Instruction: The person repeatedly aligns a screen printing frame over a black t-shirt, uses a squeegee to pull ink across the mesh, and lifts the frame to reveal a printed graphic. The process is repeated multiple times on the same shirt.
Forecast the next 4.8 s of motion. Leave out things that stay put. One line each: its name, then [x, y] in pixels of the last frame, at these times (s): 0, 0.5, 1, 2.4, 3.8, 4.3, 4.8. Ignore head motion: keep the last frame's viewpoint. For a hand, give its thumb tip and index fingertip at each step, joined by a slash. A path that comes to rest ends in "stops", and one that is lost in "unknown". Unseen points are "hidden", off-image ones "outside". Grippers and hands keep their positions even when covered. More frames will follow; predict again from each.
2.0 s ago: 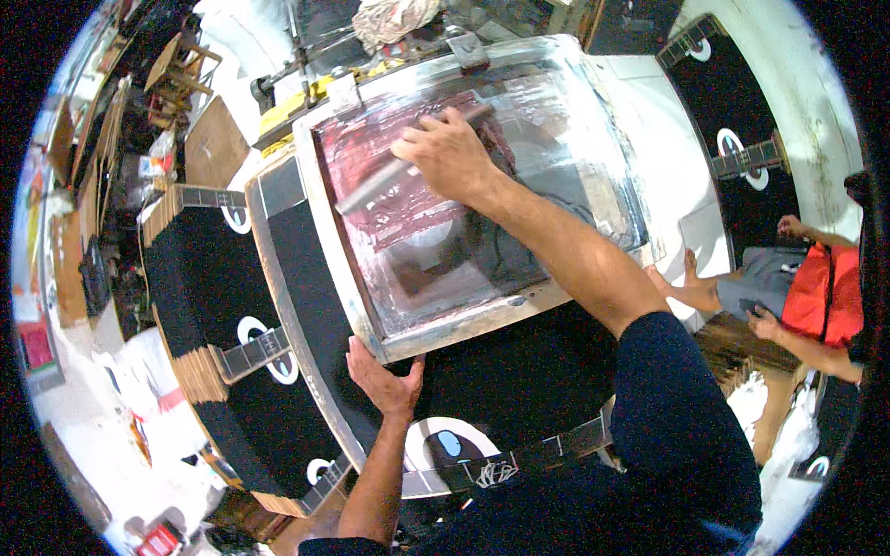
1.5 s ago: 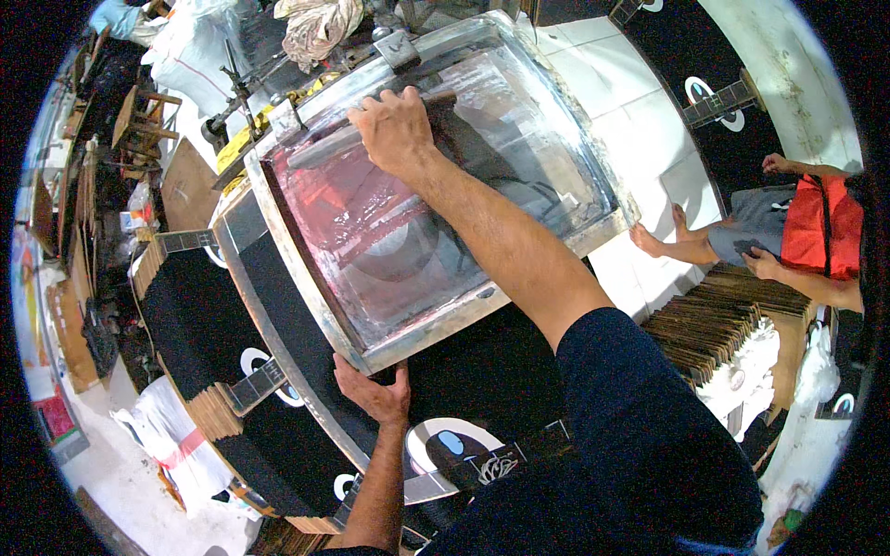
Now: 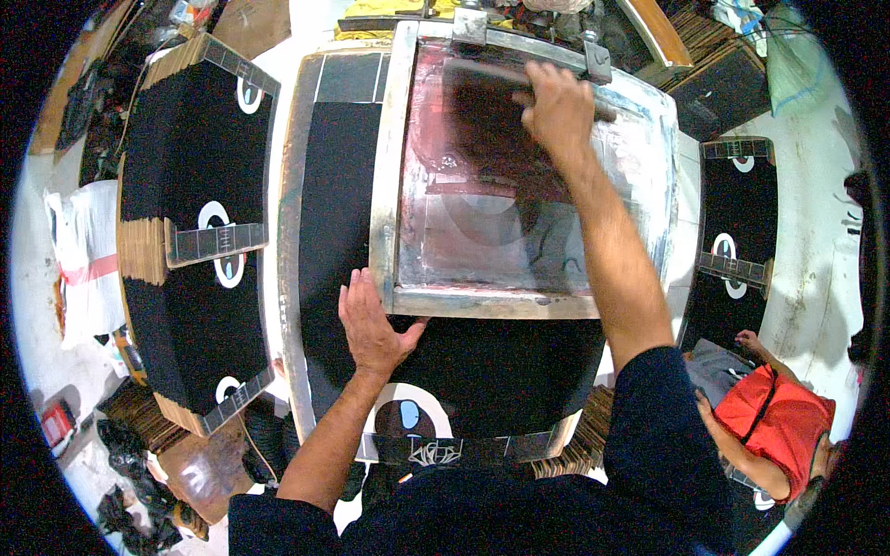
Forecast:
squeegee: [531, 90] [531, 65] [523, 184] [530, 71] [535, 55] stops
screen printing frame: [529, 181] [530, 176] [533, 178] [525, 178] [527, 175] [536, 179] [673, 145]
right hand: [532, 111]/[529, 78] [528, 79]/[534, 53] [526, 205]/[526, 177] [529, 95]/[535, 70] [532, 72]/[534, 42] [539, 245]/[549, 231] [776, 102]/[758, 100]

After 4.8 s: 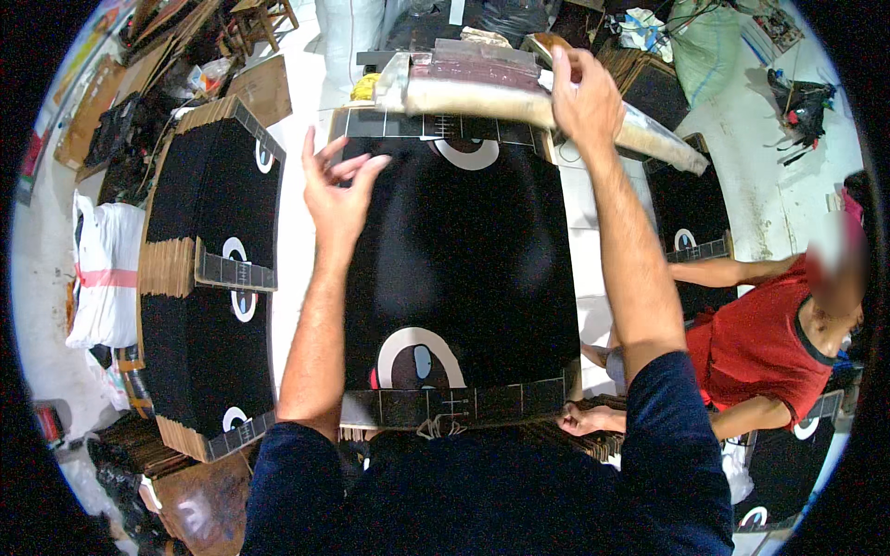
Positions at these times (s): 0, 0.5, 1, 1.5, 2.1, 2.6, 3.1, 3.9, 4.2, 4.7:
screen printing frame: [528, 95] [534, 47] [510, 38] [514, 41] [537, 34] [538, 30] [540, 29] [548, 48] [536, 47] [536, 45]
board with black printed shirt panel: hidden hidden [341, 372] [322, 311] [293, 259] [382, 292] [380, 277] [500, 276] [449, 271] [443, 271]
left hand: [376, 166]/[311, 137] [341, 402]/[344, 402] [337, 422]/[332, 417] [302, 385]/[302, 386] [258, 358]/[252, 355] [550, 380]/[551, 367] [277, 401]/[291, 410] [357, 346]/[365, 367] [314, 348]/[324, 367] [302, 352]/[312, 373]
right hand: [555, 54]/[565, 62] [567, 3]/[582, 10] outside/[584, 10] outside/[590, 3] outside outside outside outside outside outside

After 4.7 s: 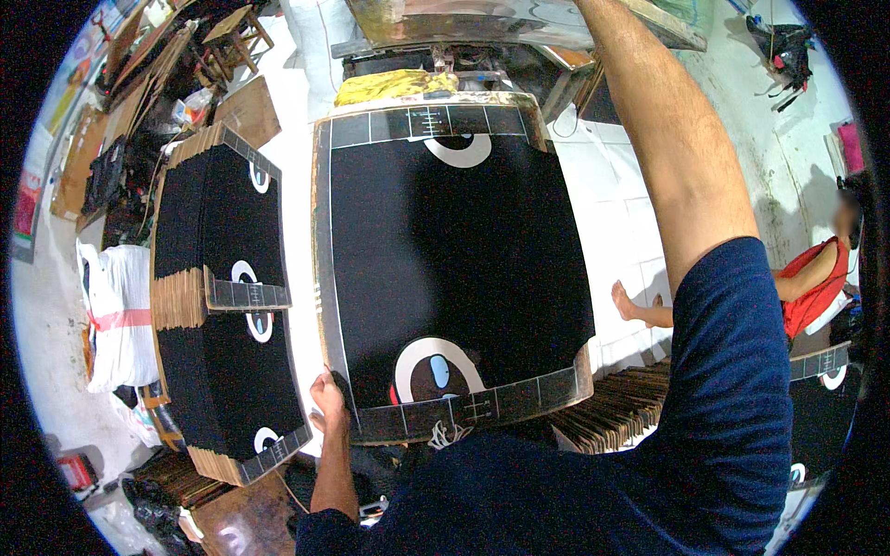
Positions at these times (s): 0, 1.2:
left hand: [322, 364]/[335, 383] [349, 358]/[333, 368]

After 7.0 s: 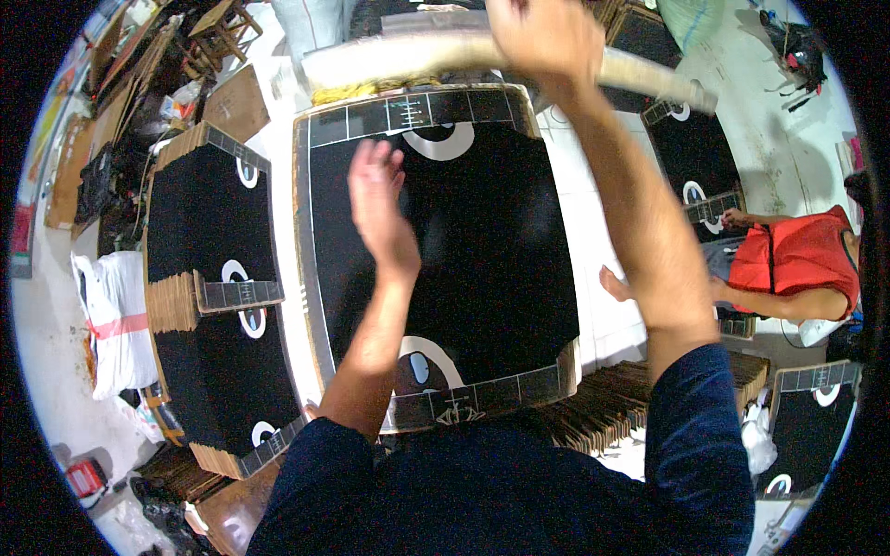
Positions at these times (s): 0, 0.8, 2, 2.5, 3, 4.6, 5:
squeegee: [434, 22] [441, 84] [444, 88] [444, 88] [449, 98] [453, 130] [443, 93]
screen printing frame: [494, 58] [470, 163] stops
left hand: [370, 174]/[372, 143] [417, 284]/[362, 248] [416, 283]/[364, 251] [415, 284]/[365, 252] [413, 284]/[366, 251] [414, 282]/[357, 261] [411, 281]/[356, 258]
right hand: outside [445, 95]/[442, 67] [440, 104]/[440, 84] [452, 96]/[442, 76] [452, 113]/[446, 93] [463, 149]/[456, 129] [452, 114]/[447, 96]

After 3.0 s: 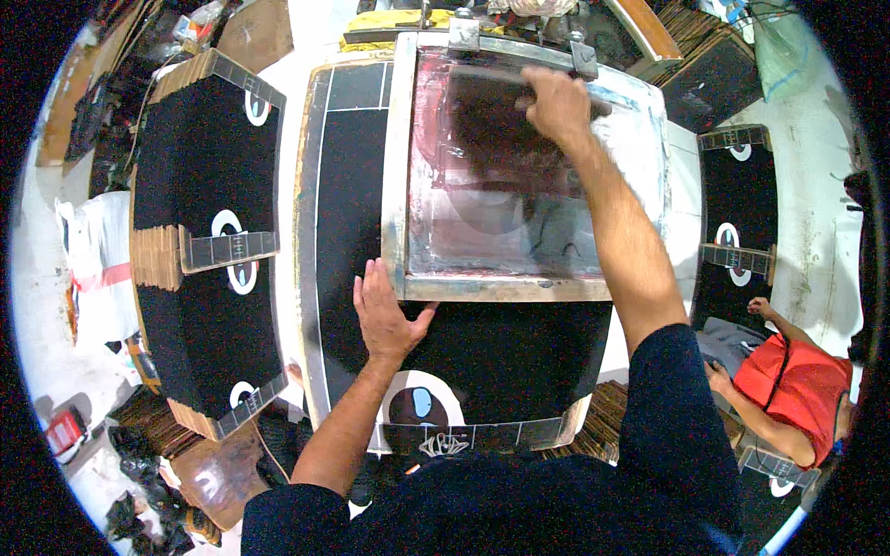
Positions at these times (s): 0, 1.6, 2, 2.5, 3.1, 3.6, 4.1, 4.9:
squeegee: [530, 86] [533, 143] [530, 84] [525, 57] [533, 53] hidden hidden hidden
screen printing frame: [528, 174] [526, 179] [527, 174] [526, 170] [552, 181] [634, 44] [625, 4] outside
board with black printed shirt panel: hidden hidden hidden hidden hidden hidden [352, 347] [267, 311]
left hand: [430, 303]/[380, 261] [432, 303]/[368, 275] [429, 300]/[367, 271] [436, 301]/[363, 271] [445, 290]/[344, 246] [297, 303]/[290, 299] [347, 396]/[346, 392] [229, 331]/[229, 333]
right hand: [523, 102]/[521, 74] [528, 154]/[526, 127] [524, 103]/[523, 79] [523, 70]/[521, 41] [534, 243]/[551, 224] outside unknown

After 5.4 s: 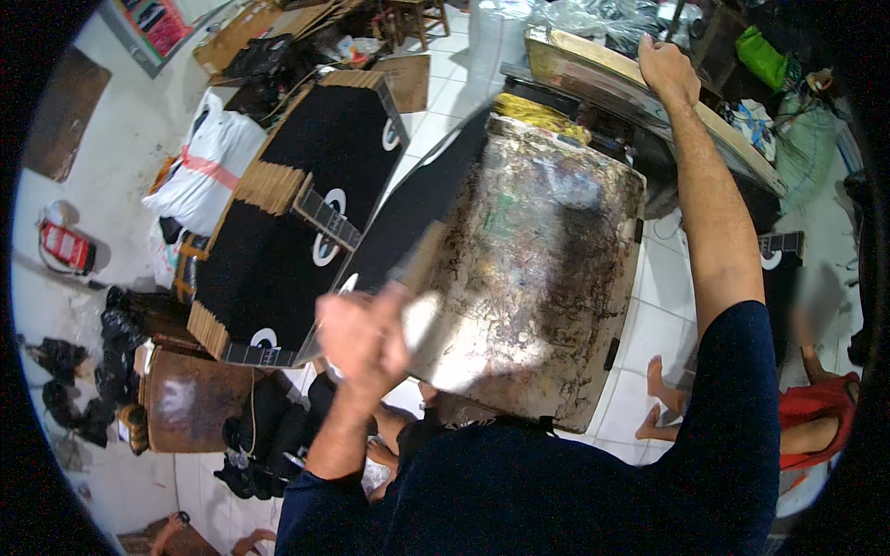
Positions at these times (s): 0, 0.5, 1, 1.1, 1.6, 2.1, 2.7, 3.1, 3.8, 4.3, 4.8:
screen printing frame: [642, 100] [644, 107] [638, 101] [642, 103] [641, 112] [640, 105] [645, 99] [641, 106] [639, 110] [586, 212] [580, 214]
board with black printed shirt panel: [410, 222] [455, 265] [461, 263] [458, 262] [539, 288] [515, 284] [517, 279] [517, 275] [521, 266] stops
left hand: [391, 306]/[401, 287] [559, 403]/[567, 381] [316, 310]/[322, 327] [314, 312]/[326, 329] [388, 305]/[389, 321] [381, 309]/[374, 317] [392, 314]/[371, 313] [393, 307]/[369, 300] [437, 254]/[416, 237] [469, 236]/[473, 247] [498, 279]/[471, 230]
right hand: [645, 38]/[658, 50] [637, 39]/[651, 53] [650, 43]/[663, 53] [654, 43]/[669, 56] [654, 50]/[667, 65] [651, 43]/[662, 60] [653, 23]/[675, 46] [657, 6]/[675, 22] [648, 61]/[655, 79] [580, 194]/[595, 177] [586, 163]/[592, 146]

